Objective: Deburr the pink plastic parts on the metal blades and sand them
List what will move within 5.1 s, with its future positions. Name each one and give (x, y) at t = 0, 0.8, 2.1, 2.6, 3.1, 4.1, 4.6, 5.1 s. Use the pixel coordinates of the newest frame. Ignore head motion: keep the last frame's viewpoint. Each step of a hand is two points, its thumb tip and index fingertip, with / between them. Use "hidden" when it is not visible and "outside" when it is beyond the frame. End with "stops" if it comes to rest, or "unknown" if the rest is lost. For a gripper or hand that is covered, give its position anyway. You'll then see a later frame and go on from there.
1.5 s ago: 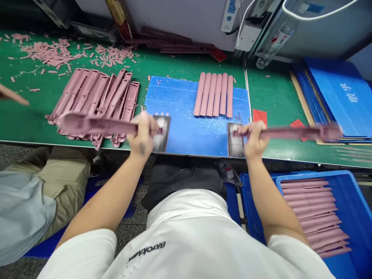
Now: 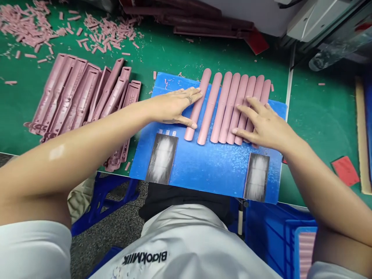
long pink plastic shell: (198, 105) (223, 110) stops
long pink plastic shell: hidden hidden (87, 155) (5, 177) (136, 161) (104, 122) (116, 116) (144, 125)
long pink plastic shell: hidden hidden (191, 161) (335, 205) (331, 212) (335, 172) outside (335, 165)
left hand: (196, 127)/(205, 94) (149, 114)/(147, 99) (114, 171)/(120, 159) (105, 183)/(100, 186) (175, 164)/(158, 178) (139, 138)/(141, 156) (145, 123)/(142, 145) (160, 119)/(152, 142)
right hand: (234, 131)/(234, 103) (242, 141)/(238, 138) (177, 177)/(183, 167) (314, 208)/(300, 198) (285, 195)/(270, 196) (313, 164)/(304, 185) (326, 153)/(305, 173) (313, 151)/(297, 169)

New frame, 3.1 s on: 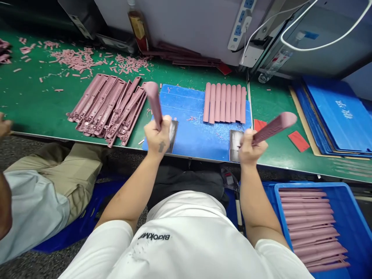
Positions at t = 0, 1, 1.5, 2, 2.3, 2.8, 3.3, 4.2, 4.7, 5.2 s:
long pink plastic shell: (157, 112) (144, 89) (149, 88) (161, 96) (162, 89) (150, 109) (160, 108) (157, 95) (160, 83) (148, 103)
long pink plastic shell: (267, 132) (271, 120) (284, 112) (268, 113) (266, 108) (271, 134) (268, 124) (264, 112) (271, 105) (270, 104)
left hand: (179, 114)/(167, 133) (161, 96)/(156, 120) (165, 89)/(157, 113) (171, 89)/(163, 112) (173, 89)/(163, 112) (163, 98)/(162, 122) (166, 100)/(164, 122) (164, 104)/(165, 121) (166, 94)/(167, 114) unknown
right hand: (243, 127)/(242, 144) (261, 119)/(261, 135) (263, 109)/(261, 129) (254, 106)/(255, 126) (253, 106)/(254, 126) (256, 117)/(255, 136) (248, 115)/(249, 134) (256, 116)/(252, 135) (257, 113)/(253, 130) (258, 109)/(252, 126)

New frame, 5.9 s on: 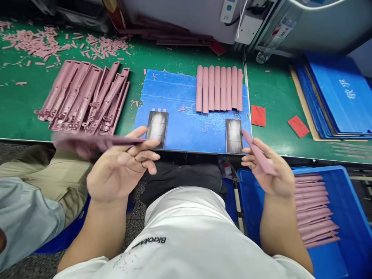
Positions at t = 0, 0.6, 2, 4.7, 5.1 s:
long pink plastic shell: (102, 142) (128, 82) (148, 82) (147, 77) (141, 125)
long pink plastic shell: (259, 153) (311, 98) (261, 99) (273, 90) (277, 135)
left hand: (138, 148)/(146, 132) (153, 101)/(147, 108) (165, 87)/(151, 105) (160, 87)/(155, 108) (165, 107)/(168, 104)
right hand: (260, 157)/(252, 141) (290, 105)/(282, 111) (246, 94)/(246, 117) (250, 96)/(246, 117) (248, 118)/(234, 123)

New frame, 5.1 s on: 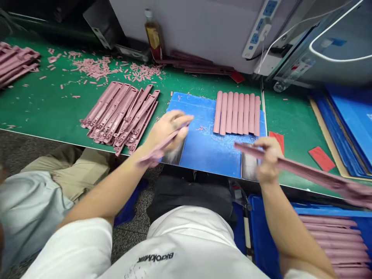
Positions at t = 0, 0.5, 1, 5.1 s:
long pink plastic shell: (164, 143) (197, 113) (208, 111) (209, 110)
long pink plastic shell: (302, 170) (206, 113) (220, 110) (220, 110)
left hand: (189, 129)/(190, 124) (192, 117)/(201, 103) (206, 123)/(209, 105) (216, 114)/(211, 108)
right hand: (270, 150)/(253, 150) (217, 112)/(209, 105) (208, 142)/(209, 131) unknown

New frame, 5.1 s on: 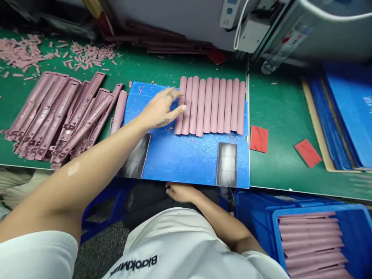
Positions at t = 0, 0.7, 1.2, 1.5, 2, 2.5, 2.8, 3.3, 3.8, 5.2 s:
long pink plastic shell: hidden hidden hidden hidden (37, 104) (91, 112) (96, 116) outside (38, 102) hidden
long pink plastic shell: (119, 113) (119, 113) (119, 113) (119, 113) (169, 117) (269, 152) (265, 159) (294, 170) (294, 141) (244, 112)
left hand: (187, 111)/(183, 102) (204, 116)/(206, 101) (197, 113)/(202, 105) (98, 113)/(102, 112) (23, 111)/(57, 119) (75, 104)/(102, 115) (76, 106)/(104, 116) (41, 123)/(67, 152) (104, 120)/(99, 141) unknown

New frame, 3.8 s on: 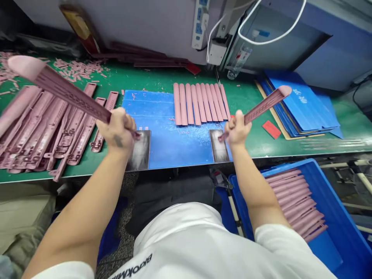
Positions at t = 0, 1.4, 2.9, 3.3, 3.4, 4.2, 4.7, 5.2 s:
long pink plastic shell: (78, 99) hidden hidden (116, 120) (112, 170) (123, 167) (42, 171) (79, 140)
long pink plastic shell: (256, 112) (223, 104) hidden (229, 124) (231, 129) (237, 151) (258, 151) (261, 125)
right hand: (243, 114)/(240, 133) (218, 101)/(222, 117) unknown

